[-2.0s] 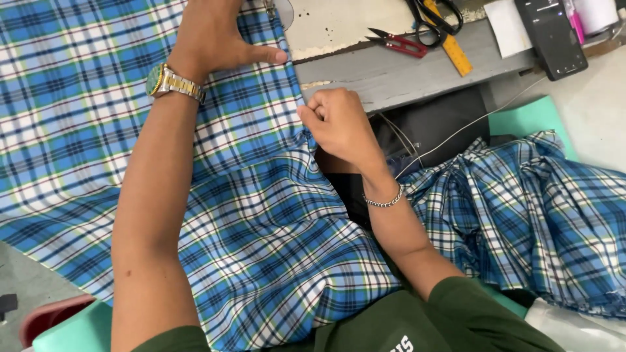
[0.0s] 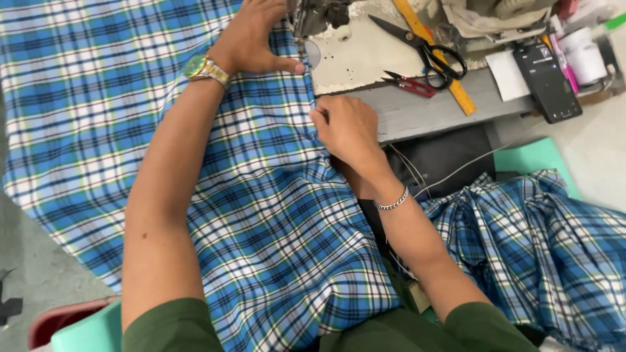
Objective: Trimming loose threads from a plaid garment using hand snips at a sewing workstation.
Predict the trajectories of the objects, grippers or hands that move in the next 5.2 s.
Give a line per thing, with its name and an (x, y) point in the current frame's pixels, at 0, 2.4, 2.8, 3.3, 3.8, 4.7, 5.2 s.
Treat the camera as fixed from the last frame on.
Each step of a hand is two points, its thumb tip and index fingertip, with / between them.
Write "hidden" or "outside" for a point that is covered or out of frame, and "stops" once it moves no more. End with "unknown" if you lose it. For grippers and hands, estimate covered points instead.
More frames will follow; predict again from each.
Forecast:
blue plaid garment: (230, 161) (235, 196) (237, 191) (239, 184) (240, 180) (246, 173) (247, 171)
right hand: (313, 110)/(331, 127) (313, 91)/(328, 113) (319, 88)/(327, 104) (325, 79)/(335, 97) (315, 71)/(328, 95) (313, 72)/(327, 94) (314, 66)/(326, 90)

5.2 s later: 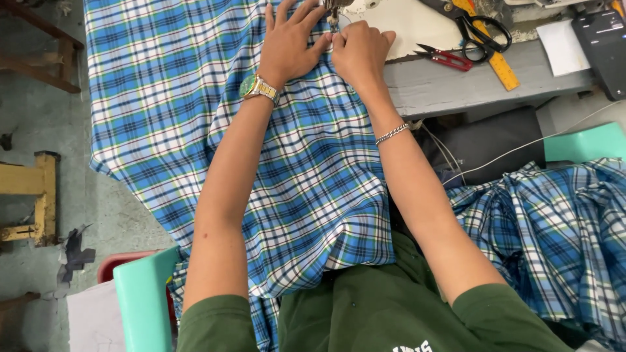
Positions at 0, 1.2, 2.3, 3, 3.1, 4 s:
blue plaid garment: (272, 132) (240, 159) (260, 161) (263, 149) (263, 145) (267, 143)
red thread snips: (447, 59) (447, 59) (447, 59) (432, 50) (439, 50) (381, 47)
left hand: (331, 35)/(326, 8) (154, 107)/(133, 82) (153, 98)/(132, 72) (334, 50)/(340, 47) (339, 49)/(339, 50) (346, 50)/(328, 61)
right hand: (339, 32)/(349, 54) (361, 344)/(347, 306) (415, 125)/(405, 116) (420, 53)/(427, 42) (435, 55)/(438, 48) (361, 44)/(389, 59)

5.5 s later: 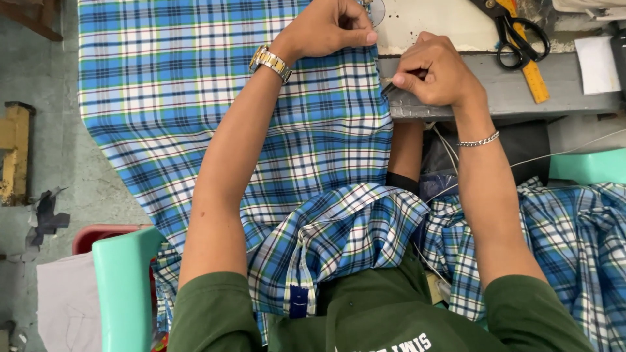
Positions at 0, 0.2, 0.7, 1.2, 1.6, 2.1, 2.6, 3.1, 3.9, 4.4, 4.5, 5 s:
blue plaid garment: (274, 142) (273, 140) (276, 142) (266, 148) (266, 148) (286, 132) (288, 132) (285, 137) stops
red thread snips: (404, 79) (404, 79) (410, 53) (432, 18) (456, 18) (470, 16) stops
left hand: (377, 38)/(368, 44) (377, 36)/(369, 44) (374, 30)/(366, 33) outside/(7, 46) (105, 6)/(109, 31) (367, 27)/(384, 30) (376, 32)/(376, 36) (379, 51)/(375, 46) (377, 54)/(373, 55) (376, 43)/(375, 50) (375, 43)/(375, 48) (375, 55)/(373, 50)
right hand: (390, 79)/(424, 85) (391, 77)/(422, 86) (397, 47)/(407, 61) (422, 20)/(432, 19) (447, 13)/outside (380, 47)/(396, 62) (373, 69)/(389, 75) (375, 63)/(388, 71) (373, 71)/(385, 60) (366, 66)/(375, 64) (365, 65)/(378, 64) (373, 66)/(378, 68)

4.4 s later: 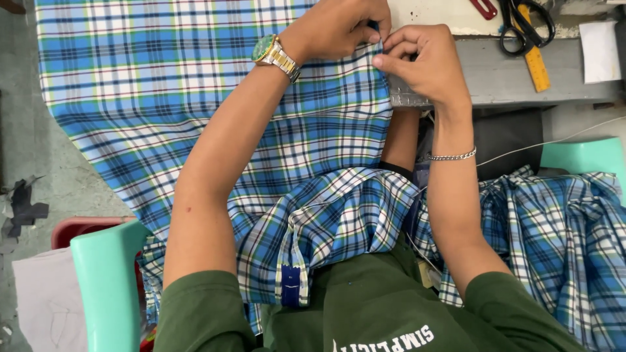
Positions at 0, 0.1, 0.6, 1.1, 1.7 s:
left hand: (381, 32)/(381, 40) (380, 32)/(380, 37) (380, 44)/(378, 39) (381, 45)/(376, 39) (371, 36)/(362, 17)

